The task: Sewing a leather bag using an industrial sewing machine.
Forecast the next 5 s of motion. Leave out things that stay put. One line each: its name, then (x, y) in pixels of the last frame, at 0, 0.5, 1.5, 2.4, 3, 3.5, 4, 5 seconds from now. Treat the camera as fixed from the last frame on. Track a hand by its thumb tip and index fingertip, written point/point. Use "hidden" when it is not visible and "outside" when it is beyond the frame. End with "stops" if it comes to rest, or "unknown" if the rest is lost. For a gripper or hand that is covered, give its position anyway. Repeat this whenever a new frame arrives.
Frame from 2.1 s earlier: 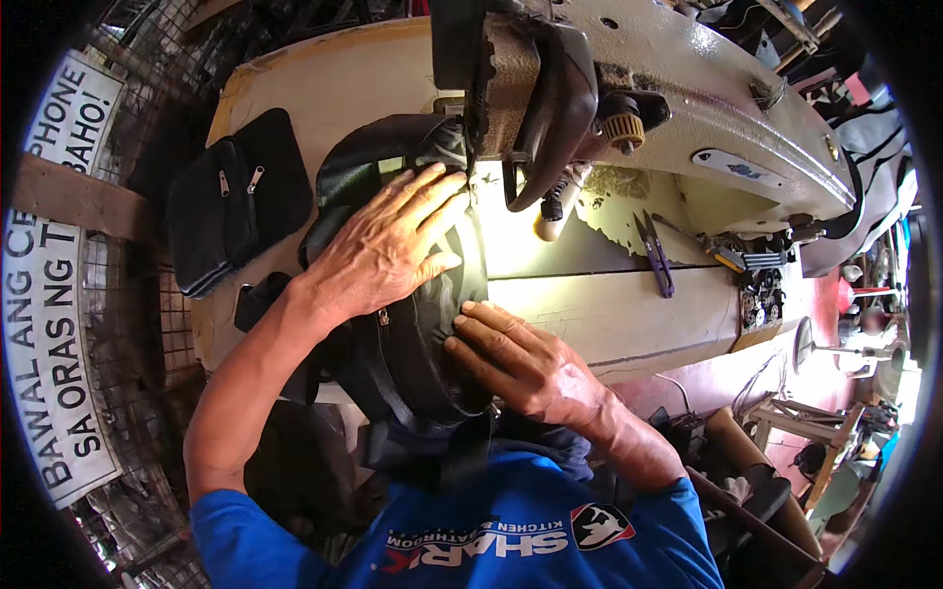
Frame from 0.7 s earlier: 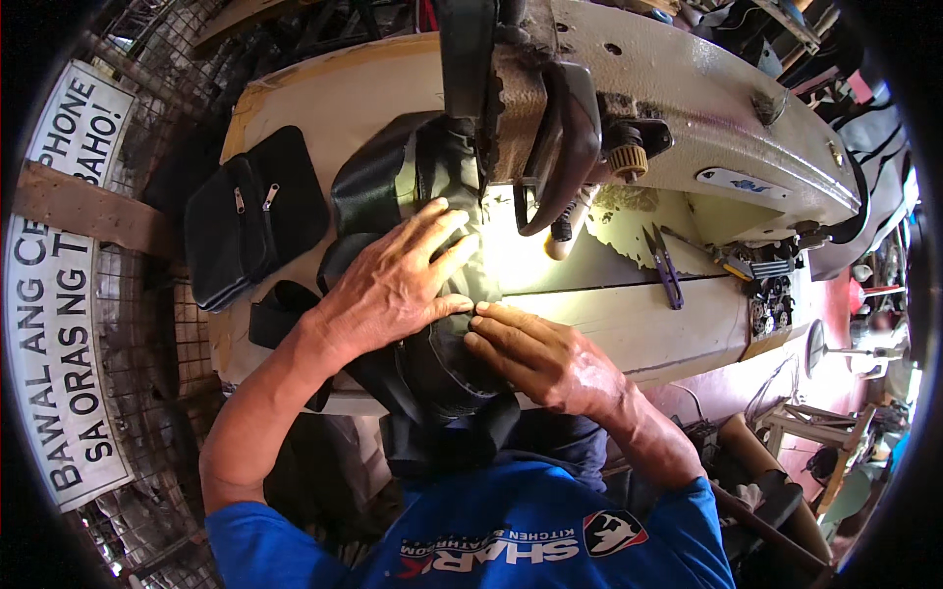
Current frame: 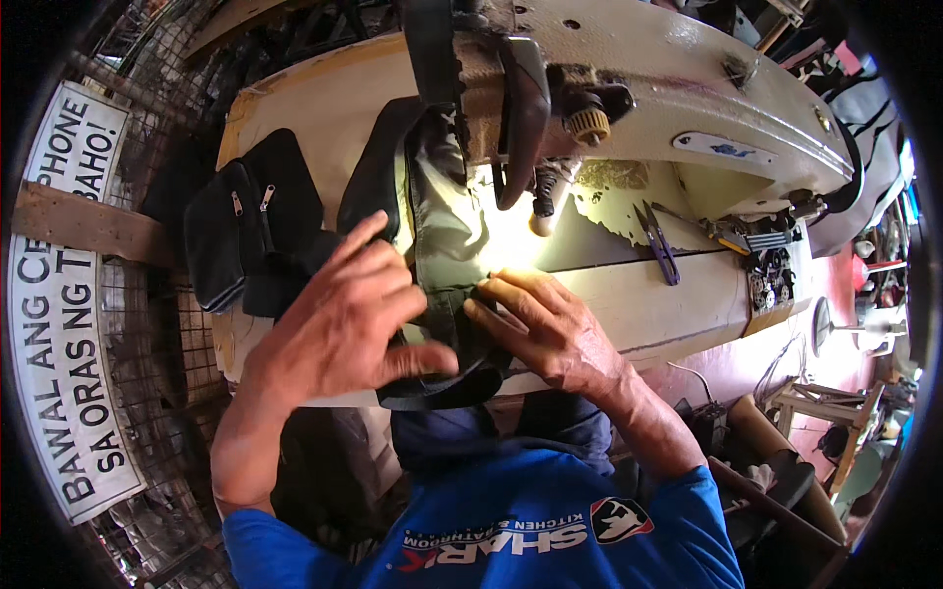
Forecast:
black leather bag gusset with zipper and strap: (430, 265) (430, 294) (421, 266) (418, 283) (414, 249) (415, 229) (417, 228) (410, 247)
left hand: (460, 367)/(398, 313) (428, 384)/(401, 358) (461, 311)/(476, 288) (456, 308)/(473, 258) (456, 289)/(472, 246) (448, 257)/(461, 221) (438, 268)/(460, 239) (441, 236)/(457, 210)
right hand: (512, 342)/(474, 296) (503, 406)/(473, 366) (505, 366)/(484, 318) (501, 370)/(487, 332) (504, 351)/(482, 311) (502, 315)/(477, 271) (504, 321)/(479, 279) (500, 294)/(474, 248)

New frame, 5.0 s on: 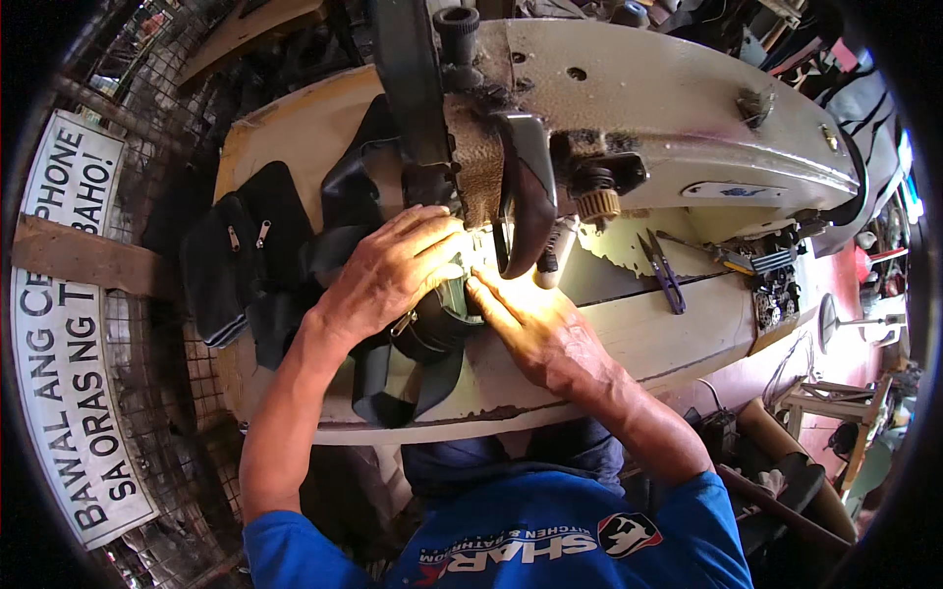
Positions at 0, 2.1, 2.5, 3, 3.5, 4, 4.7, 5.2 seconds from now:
black leather bag gusset with zipper and strap: (413, 287) (336, 325) (407, 355) (417, 355) (419, 355) (410, 353) (394, 341) (436, 335)
purple thread snips: (665, 274) (665, 274) (633, 267) (464, 298) hidden hidden (463, 360) (506, 341)
left hand: (444, 275)/(459, 247) (423, 324)/(428, 282) (451, 278)/(450, 268) (456, 275)/(454, 262) (458, 273)/(453, 268) (446, 245)/(447, 240) (372, 343)/(368, 318) (437, 304)/(436, 290)
right hand: (506, 330)/(478, 286) (837, 208)/(849, 205) (641, 271)/(637, 247) (463, 308)/(476, 298) (474, 367)/(475, 313) (469, 379)/(459, 329) (469, 368)/(459, 318) (507, 344)/(508, 302)

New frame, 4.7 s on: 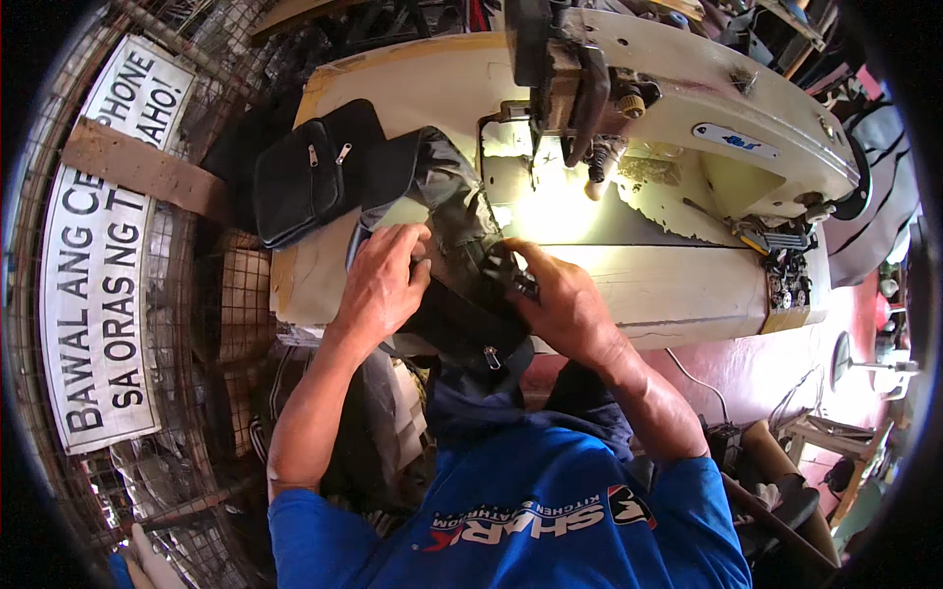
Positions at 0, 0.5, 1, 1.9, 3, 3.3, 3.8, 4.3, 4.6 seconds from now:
black leather bag gusset with zipper and strap: (449, 258) (487, 257) (491, 244) (480, 246) (481, 239) (479, 249) (492, 245) (510, 243) (508, 253)
purple thread snips: (513, 272) (552, 257) hidden hidden hidden hidden (522, 282) hidden hidden
left hand: (428, 258)/(429, 234) (492, 231)/(491, 222) (490, 237)/(485, 238) (471, 259)/(468, 253) (330, 440)/(361, 437) (453, 356)/(454, 308) (496, 283)/(494, 263) (508, 263)/(508, 249) (511, 245)/(498, 252)
right hand: (512, 293)/(510, 245) (550, 272)/(554, 233) (519, 235)/(528, 214) (507, 273)/(503, 240) (505, 249)/(510, 219) (504, 245)/(511, 214) (528, 297)/(541, 255) (542, 274)/(556, 245) (538, 274)/(553, 243)

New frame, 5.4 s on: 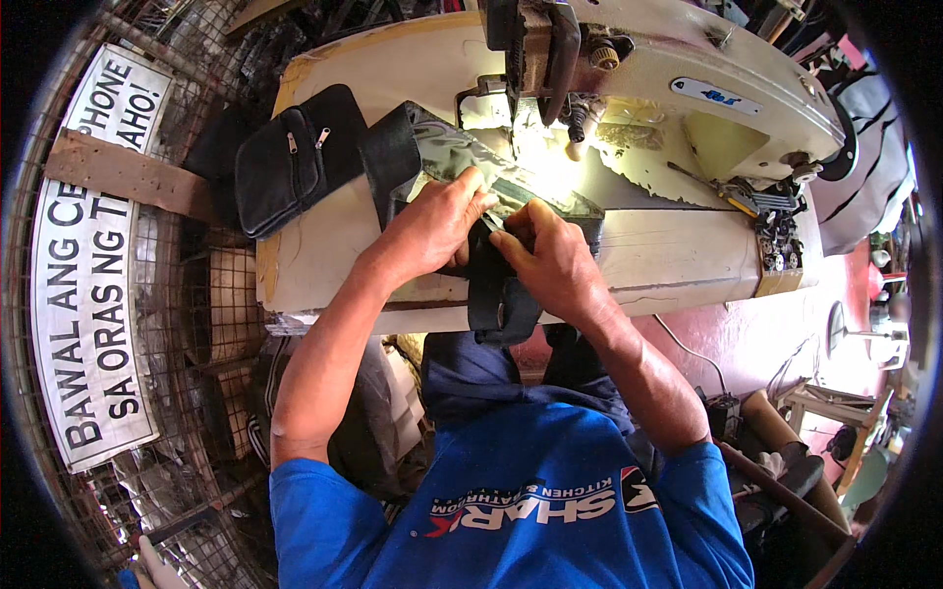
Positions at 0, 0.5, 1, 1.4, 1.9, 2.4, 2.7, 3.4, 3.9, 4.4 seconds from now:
black leather bag gusset with zipper and strap: (494, 221) (495, 226) (486, 229) (497, 230) (511, 467) (578, 328) (595, 316) (487, 368) (454, 342) (433, 378)
black leather panel with zippered pockets: (299, 158) (299, 158) (299, 158) (299, 158) (299, 158) (296, 158) (366, 163) (409, 162) stops
purple thread snips: (494, 224) (672, 235) (690, 230) stops
left hand: (492, 195)/(476, 206) (471, 181)/(462, 201) (259, 170)/(289, 181) (431, 346)/(414, 292) (472, 571)/(449, 531) (347, 191)/(320, 160) (387, 215)/(369, 176) (449, 347)/(441, 325) (387, 315)/(377, 300) (346, 398)/(356, 352)
right hand: (498, 235)/(519, 229) (645, 226)/(652, 214) (592, 253)/(595, 224) (589, 268)/(596, 245) (579, 509)/(559, 455) (647, 294)/(638, 267) (647, 286)/(634, 268) (591, 363)/(570, 333) (582, 326)/(567, 318) (570, 285)/(555, 275)

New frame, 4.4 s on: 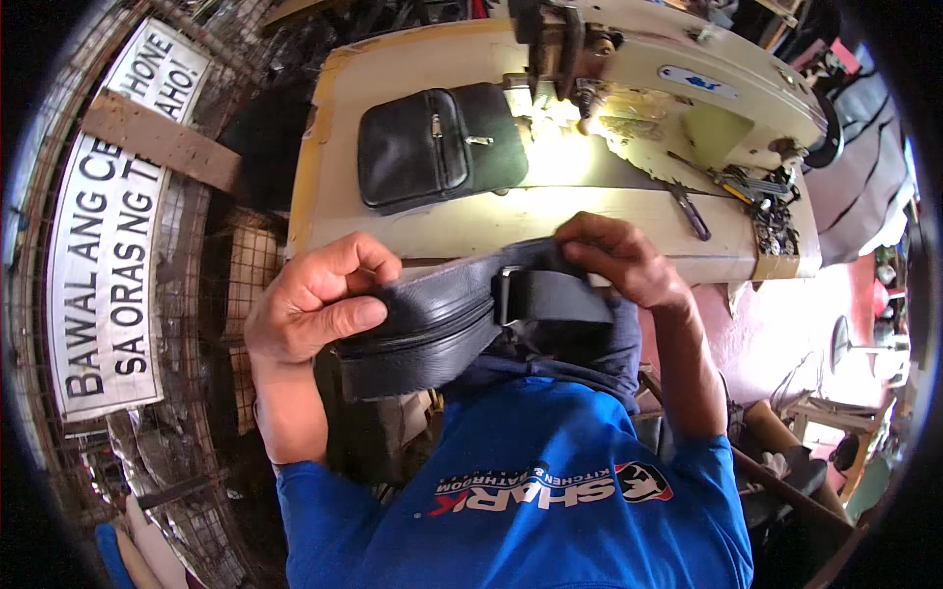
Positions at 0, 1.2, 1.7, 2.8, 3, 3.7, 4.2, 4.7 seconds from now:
black leather bag gusset with zipper and strap: (457, 312) (506, 265) (418, 249) (440, 175) (436, 161) (442, 179) (439, 200) (455, 211)
black leather panel with zippered pockets: (441, 146) (441, 146) (441, 146) (441, 146) (441, 146) (441, 146) (459, 187) (473, 198)
left hand: (382, 308)/(394, 273) (475, 262)/(476, 190) (332, 318)/(290, 219) (429, 108)/(459, 107) (418, 86)/(438, 73) (488, 119)/(501, 106) (480, 140)/(489, 131) (495, 145)/(503, 140)
right hand: (578, 245)/(565, 239) (561, 269)/(494, 163) (545, 219)/(483, 117) (482, 179)/(501, 168) (474, 184)/(483, 155) (512, 175)/(513, 169) (522, 195)/(529, 190) (534, 197)/(535, 200)

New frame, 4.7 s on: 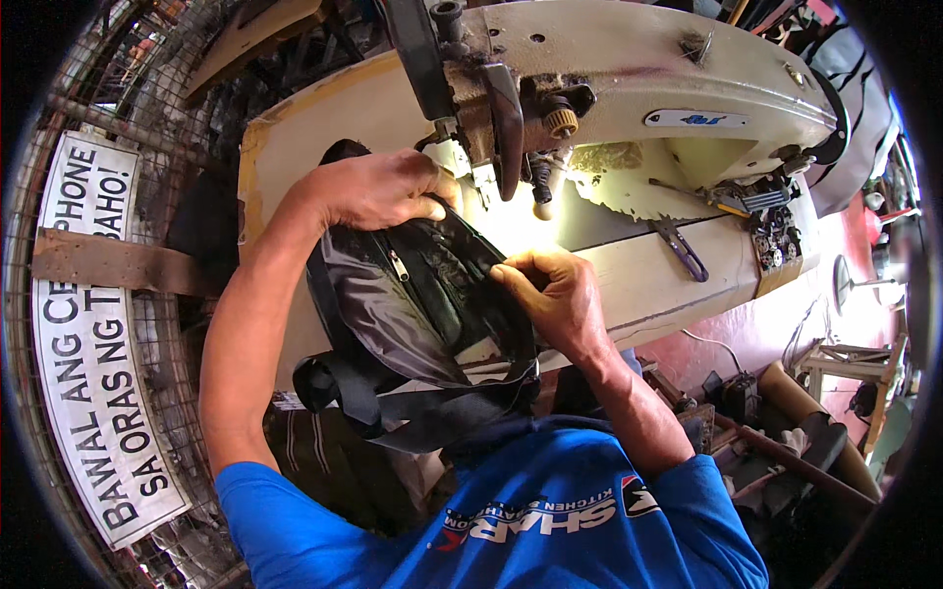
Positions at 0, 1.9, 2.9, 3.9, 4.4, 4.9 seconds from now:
black leather bag gusset with zipper and strap: (413, 309) (322, 246) (405, 375) (408, 391) stops
black leather panel with zippered pockets: (430, 287) (394, 289) (385, 289) (400, 296) stops
left hand: (441, 219)/(450, 206) (406, 323)/(401, 290) (440, 245)/(446, 237) (433, 232)/(440, 220) (428, 234)/(449, 218) (411, 247)/(437, 234)
right hand: (499, 272)/(502, 272) (456, 232)/(427, 215) (499, 325)/(485, 303) (498, 347)/(488, 318) (493, 348)/(484, 320) (485, 351)/(478, 322)

